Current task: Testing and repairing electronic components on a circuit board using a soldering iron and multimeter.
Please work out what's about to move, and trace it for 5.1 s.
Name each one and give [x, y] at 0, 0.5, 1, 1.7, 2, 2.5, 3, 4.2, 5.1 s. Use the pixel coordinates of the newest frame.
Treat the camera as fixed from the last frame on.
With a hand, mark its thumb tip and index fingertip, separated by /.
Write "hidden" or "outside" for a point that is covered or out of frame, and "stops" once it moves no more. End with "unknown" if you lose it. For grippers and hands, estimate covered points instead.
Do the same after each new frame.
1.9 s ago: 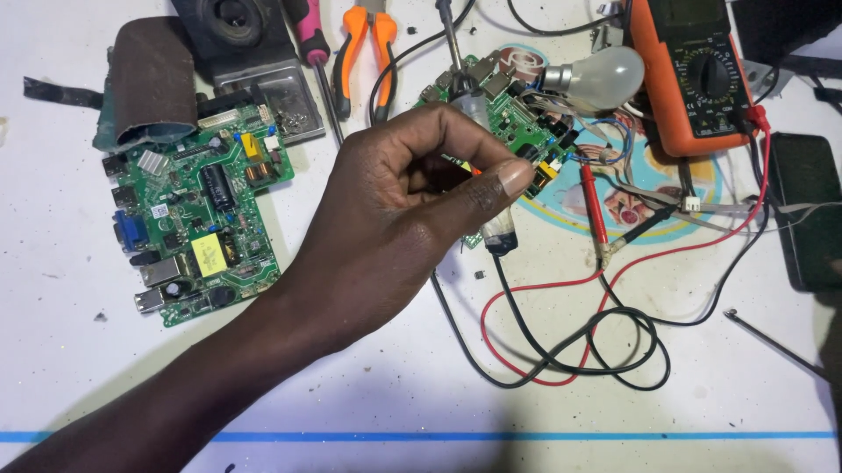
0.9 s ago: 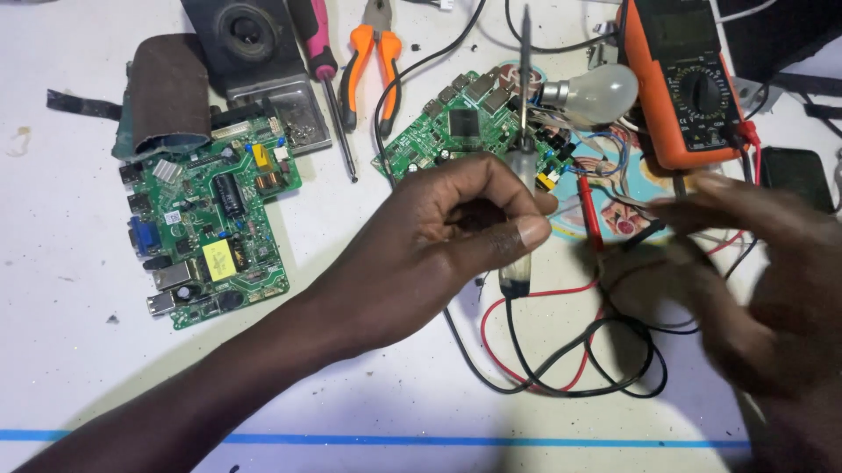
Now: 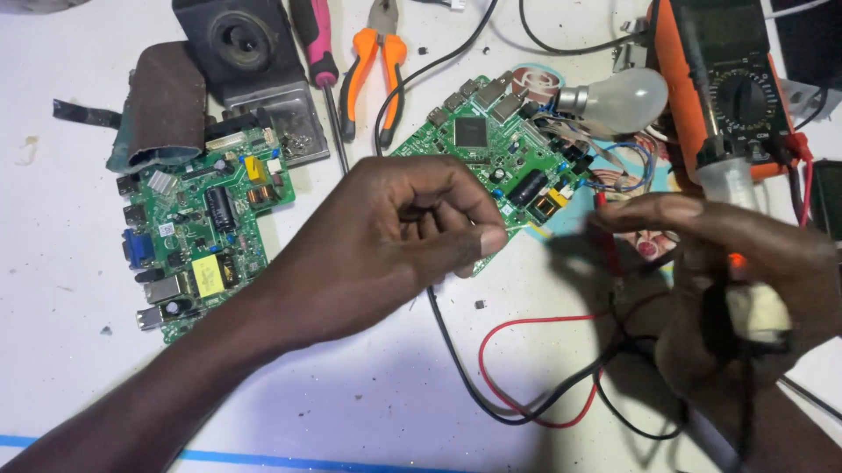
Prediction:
soldering iron with clear handle: [726, 191] [629, 258] [677, 203] [656, 275] [659, 274] [658, 279] [654, 280] [653, 277] [647, 286]
thin piece of solder wire: [543, 282] [541, 297] [483, 278] [426, 260] [425, 260] [427, 261] [416, 250] [424, 255] [432, 253]
left hand: [502, 238]/[496, 246] [536, 301]/[518, 316] [430, 248]/[444, 267] [439, 250]/[448, 267] [436, 248]/[443, 267] [448, 252]/[441, 267] [434, 239]/[438, 256] [441, 251]/[448, 260] [443, 248]/[444, 262]
right hand: [647, 305]/[630, 208] [665, 354]/[579, 297] [795, 230]/[669, 162] [625, 272]/[646, 264] [622, 268]/[649, 261] [618, 275]/[645, 264] [619, 277]/[644, 270] [623, 269]/[647, 259] [618, 284]/[639, 269]

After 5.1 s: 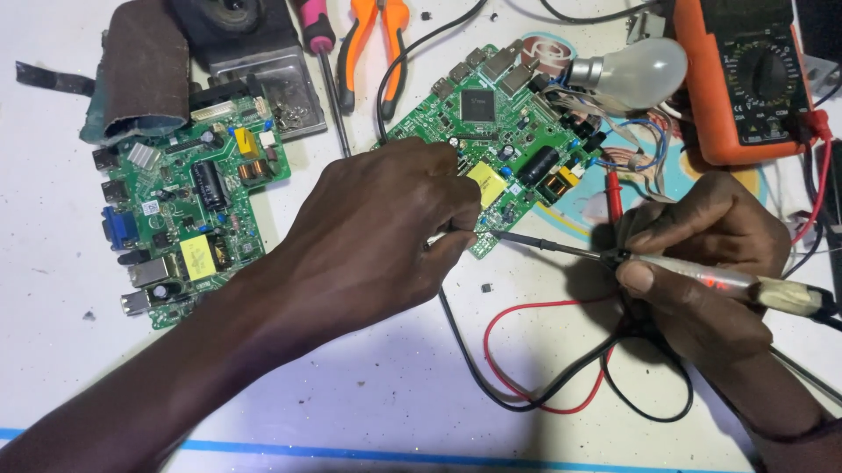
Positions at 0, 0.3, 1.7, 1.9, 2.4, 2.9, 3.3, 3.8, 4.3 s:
soldering iron with clear handle: [664, 268] [662, 270] [673, 262] [671, 260] [670, 257] [674, 254] [673, 256] [717, 270] [751, 281]
thin piece of solder wire: [437, 233] [425, 233] [427, 230] [426, 231] [425, 233] [425, 232] [424, 231] [387, 220] [348, 208]
left hand: [449, 228]/[450, 242] [458, 229]/[453, 239] [452, 224]/[454, 235] [456, 223]/[455, 237] [453, 223]/[454, 237] [446, 223]/[456, 238] [442, 221]/[454, 240] [386, 186]/[419, 210] [495, 289]/[465, 298]
right hand: [634, 266]/[655, 250] [621, 271]/[651, 252] [647, 264]/[658, 246] [645, 261]/[661, 247] [637, 250]/[659, 242] [645, 250]/[665, 242] [644, 254]/[655, 243] [683, 272]/[726, 258] [722, 261]/[760, 247]

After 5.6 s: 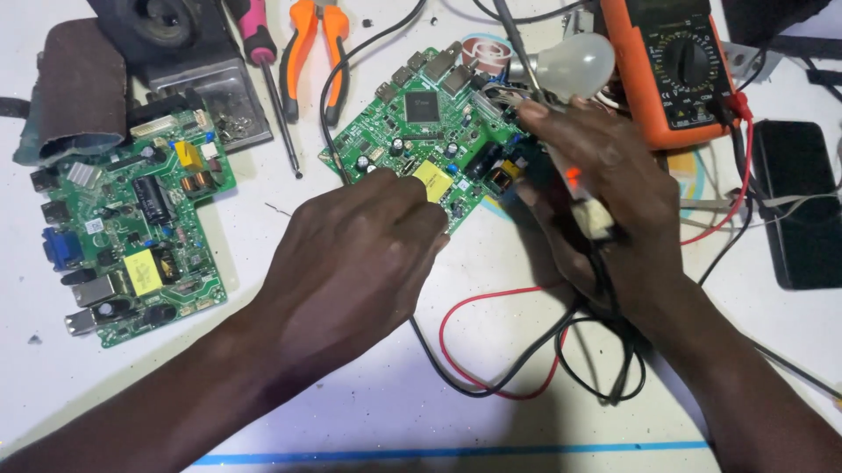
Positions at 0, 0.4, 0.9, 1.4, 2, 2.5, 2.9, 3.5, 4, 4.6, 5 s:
soldering iron with clear handle: [559, 151] [526, 183] [538, 185] [537, 183] [533, 179] [564, 196] [564, 199] [563, 200] [562, 201] [558, 202] [552, 202]
left hand: [444, 230]/[413, 252] [413, 224]/[401, 238] [399, 230]/[396, 242] [387, 199]/[410, 197] [367, 142]/[390, 133] [372, 205]/[387, 212] [404, 226]/[401, 232] [351, 150]/[377, 158] [352, 195]/[338, 207] [413, 231]/[402, 233] [394, 225]/[402, 233]
right hand: [524, 177]/[532, 122] [493, 212]/[496, 157] [505, 206]/[511, 162] [504, 207]/[508, 162] [496, 205]/[505, 156] [538, 203]/[532, 171] [537, 206]/[538, 170] [537, 202]/[534, 174] [545, 204]/[532, 175] [540, 205]/[527, 176] [535, 208]/[523, 182]

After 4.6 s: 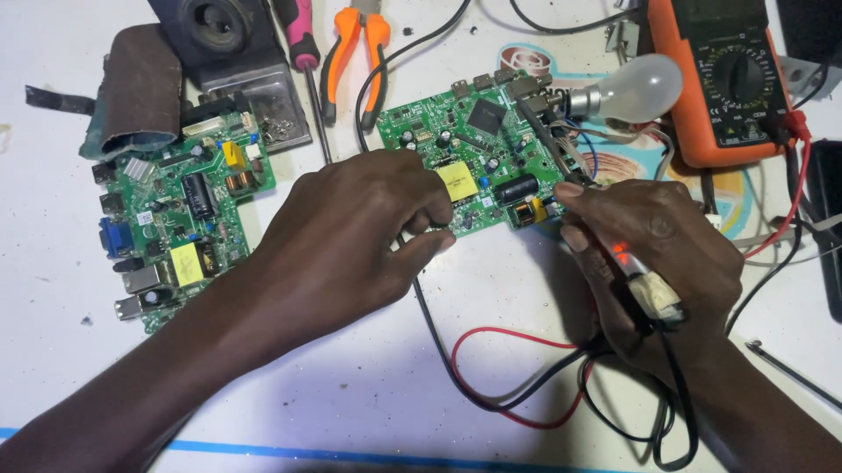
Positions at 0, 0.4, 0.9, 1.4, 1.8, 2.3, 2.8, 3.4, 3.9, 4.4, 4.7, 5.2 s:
soldering iron with clear handle: [599, 218] [592, 218] [591, 217] [597, 219] [600, 218] [596, 219] [592, 221] [598, 227] [602, 238] [616, 270] [617, 268] [596, 234]
left hand: [445, 239]/[434, 240] [427, 232]/[434, 240] [420, 194]/[428, 209] [376, 205]/[358, 214] [374, 207]/[383, 235] [440, 236]/[437, 236] [432, 230]/[437, 243] [389, 183]/[412, 188] [432, 235]/[437, 235] [429, 229]/[438, 239] [429, 227]/[436, 241] [361, 169]/[408, 173]
right hand: [579, 219]/[567, 189] [573, 223]/[563, 196] [574, 220]/[562, 193] [585, 220]/[568, 194] [581, 221]/[571, 189] [578, 225]/[566, 192] [572, 224]/[559, 196] [578, 230]/[569, 197] [577, 235]/[570, 213] [596, 275]/[578, 232] [593, 269]/[578, 226] [581, 266]/[564, 216]

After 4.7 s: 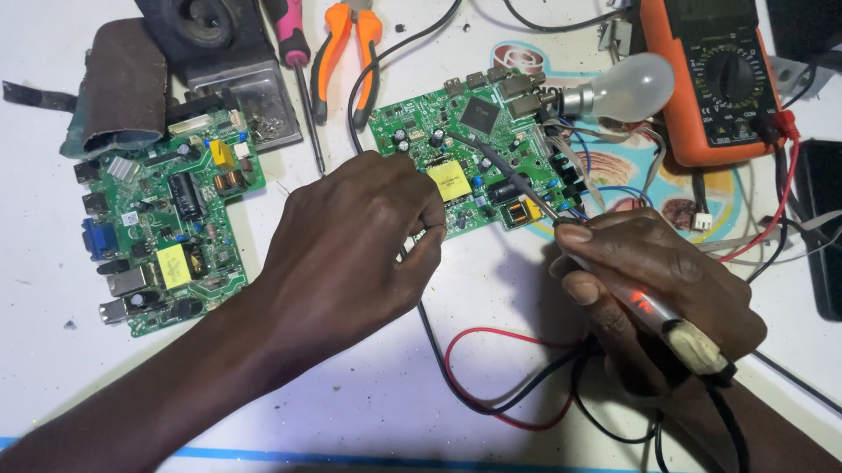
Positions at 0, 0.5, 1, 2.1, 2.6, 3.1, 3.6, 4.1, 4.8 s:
soldering iron with clear handle: [608, 269] [587, 235] [480, 197] [464, 212] [467, 204] [484, 201] [641, 147] [626, 182] [625, 180]
green circuit board with large square chip: [464, 150] [464, 150] [449, 146] [447, 149] [452, 145] [454, 148] [465, 149] stops
left hand: [420, 228]/[427, 242] [349, 170]/[396, 174] [393, 227]/[432, 225] [232, 98]/[265, 114] [285, 121]/[308, 130] [316, 153]/[329, 153] [421, 235]/[430, 230] [412, 223]/[421, 238] [347, 162]/[394, 132]
right hand: [584, 270]/[569, 227] [572, 268]/[555, 217] [446, 227]/[443, 207] [437, 329]/[434, 235] [440, 247]/[430, 227] [435, 265]/[440, 225] [689, 148]/[615, 115] [613, 187]/[601, 167] [621, 192]/[612, 159]

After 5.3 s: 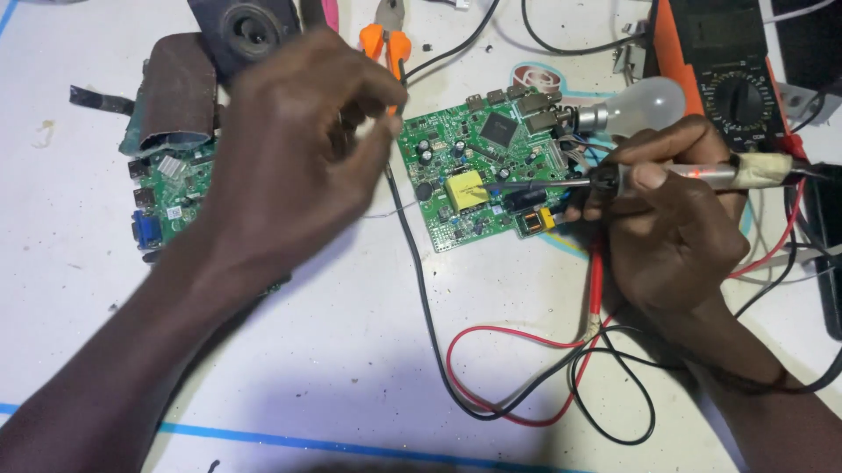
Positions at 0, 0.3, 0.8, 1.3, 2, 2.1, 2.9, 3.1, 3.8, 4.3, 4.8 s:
soldering iron with clear handle: [651, 176] [690, 149] [637, 195] [624, 208] [621, 217] [620, 218] [613, 232] [612, 232] [600, 269] [620, 256] [634, 211]
left hand: [386, 121]/[397, 121] [446, 223]/[456, 214] [421, 206]/[446, 198] [438, 231]/[448, 220] [443, 225]/[446, 226] [441, 222]/[441, 224] [441, 220]/[444, 225] [444, 222]/[443, 227] [443, 226]/[446, 228] [437, 222]/[446, 217] [378, 128]/[399, 117]
right hand: [651, 177]/[636, 170] [699, 147]/[682, 137] [624, 197]/[618, 181] [601, 205]/[611, 195] [601, 221]/[603, 201] [597, 221]/[606, 202] [585, 227]/[591, 213] [579, 225]/[584, 213] [555, 263]/[570, 245] [589, 249]/[606, 228] [626, 209]/[637, 190]

